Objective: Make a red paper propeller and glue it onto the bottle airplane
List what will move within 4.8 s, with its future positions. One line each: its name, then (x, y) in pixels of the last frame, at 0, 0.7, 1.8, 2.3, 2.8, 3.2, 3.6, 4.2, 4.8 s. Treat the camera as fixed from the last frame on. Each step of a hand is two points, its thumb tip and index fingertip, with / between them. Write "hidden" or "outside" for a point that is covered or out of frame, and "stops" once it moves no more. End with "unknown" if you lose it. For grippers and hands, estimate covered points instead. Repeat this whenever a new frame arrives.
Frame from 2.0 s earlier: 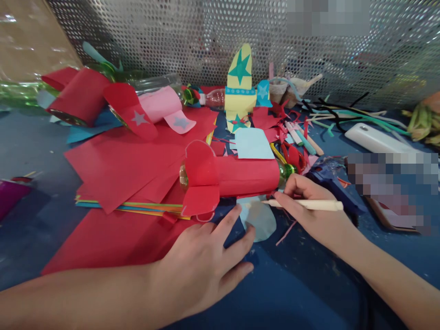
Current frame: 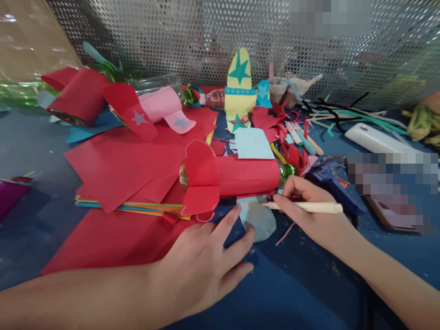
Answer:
cream marker pen: (302, 207) (331, 202) (302, 210) (304, 209) stops
right hand: (275, 195)/(289, 205) (302, 181)/(302, 205) (271, 203)/(289, 208) (273, 202)/(290, 208) (272, 204)/(290, 210) (274, 201)/(290, 208) stops

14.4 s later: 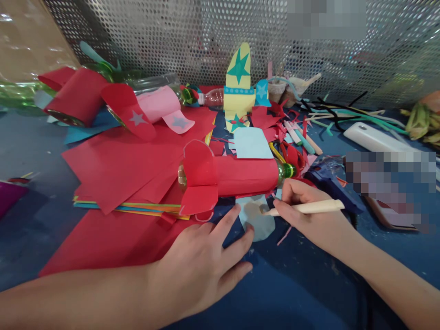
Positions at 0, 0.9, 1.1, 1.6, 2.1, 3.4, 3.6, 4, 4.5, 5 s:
cream marker pen: (304, 209) (306, 209) (306, 209) (307, 208) (308, 207) (302, 208) (303, 209) (307, 207) (356, 187) (371, 186)
left hand: (244, 258)/(252, 232) (243, 258)/(251, 232) (244, 259)/(251, 233) (245, 259)/(251, 233) (244, 258)/(251, 233) (244, 258)/(252, 233) (245, 257)/(251, 233) (244, 258)/(252, 232) (248, 261)/(253, 233) (266, 295)/(263, 263)
right hand: (277, 202)/(294, 209) (280, 202)/(296, 210) (279, 202)/(297, 210) (279, 201)/(295, 211) (280, 201)/(296, 210) (275, 200)/(291, 208) (275, 200)/(292, 208) (278, 201)/(295, 208) (332, 160)/(349, 190) (342, 156)/(363, 194)

